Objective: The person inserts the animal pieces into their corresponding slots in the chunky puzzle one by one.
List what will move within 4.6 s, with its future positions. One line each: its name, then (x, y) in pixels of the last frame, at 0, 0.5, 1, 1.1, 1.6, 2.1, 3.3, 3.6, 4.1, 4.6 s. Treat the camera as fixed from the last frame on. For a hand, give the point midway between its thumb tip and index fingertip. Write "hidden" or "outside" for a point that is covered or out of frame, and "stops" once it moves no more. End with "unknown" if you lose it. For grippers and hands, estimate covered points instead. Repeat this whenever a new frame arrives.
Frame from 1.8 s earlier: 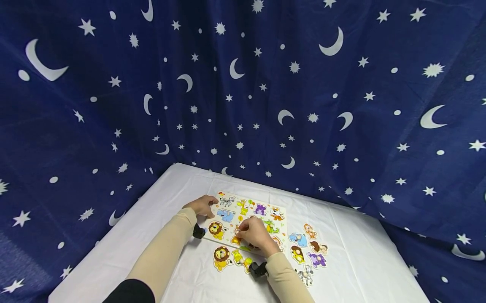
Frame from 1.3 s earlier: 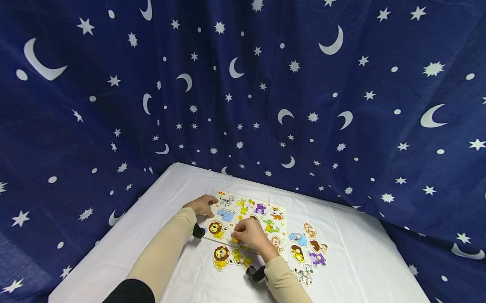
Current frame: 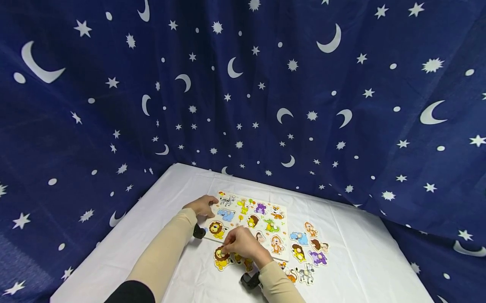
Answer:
yellow lion puzzle piece: (221, 258) (220, 258) (221, 258) (221, 257) (221, 257) (221, 258) (222, 253) (221, 251) (222, 247) (222, 242)

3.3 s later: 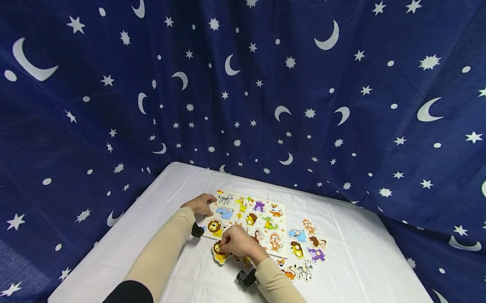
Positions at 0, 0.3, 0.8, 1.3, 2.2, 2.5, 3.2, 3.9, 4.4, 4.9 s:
yellow lion puzzle piece: (220, 252) (220, 249) (220, 245) (220, 241) (220, 234) (219, 232) (217, 229) stops
right hand: (225, 255) (225, 252) (225, 248) (225, 243) (226, 237) (224, 234) (222, 231) (220, 231) stops

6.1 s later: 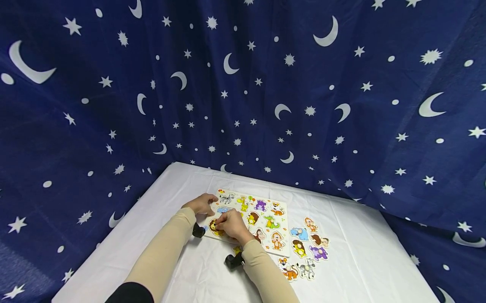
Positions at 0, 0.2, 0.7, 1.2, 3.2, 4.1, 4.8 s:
right hand: (219, 229) (219, 230) (219, 229) (225, 230) (254, 256) (276, 262) (290, 271)

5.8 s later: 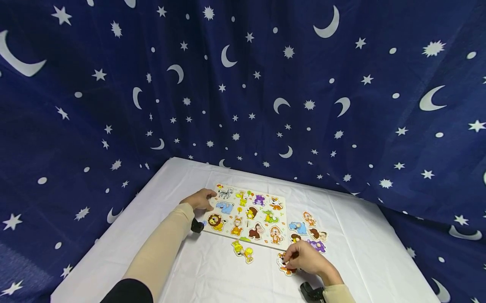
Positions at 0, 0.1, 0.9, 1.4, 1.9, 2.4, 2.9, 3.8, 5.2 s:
orange tiger puzzle piece: (286, 264) (286, 265) (285, 254) (285, 242) (285, 233) (282, 224) (280, 215) (277, 207) (276, 205)
right hand: (292, 270) (291, 269) (291, 257) (289, 245) (287, 234) (286, 226) (286, 217) (283, 208) (281, 206)

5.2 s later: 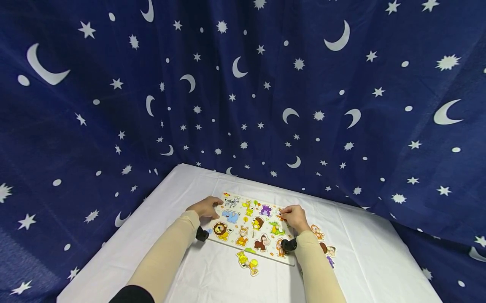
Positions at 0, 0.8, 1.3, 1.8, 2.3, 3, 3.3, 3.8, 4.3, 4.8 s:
light brown monkey puzzle piece: (317, 232) (317, 232) (317, 232) (317, 232) (317, 231) (316, 231) (315, 230) (314, 229) (309, 231) (303, 232)
right hand: (288, 217) (298, 216) (311, 223) (323, 229) (324, 234) (323, 236) (324, 234) (323, 233) (315, 234) (308, 235)

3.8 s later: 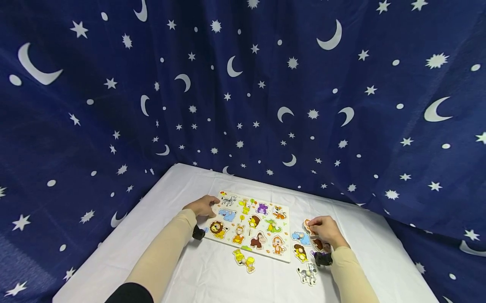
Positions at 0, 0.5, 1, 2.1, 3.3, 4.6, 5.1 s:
light brown monkey puzzle piece: (309, 226) (304, 228) (298, 229) (289, 239) (280, 243) stops
right hand: (318, 230) (311, 231) (304, 232) (292, 242) (283, 247) stops

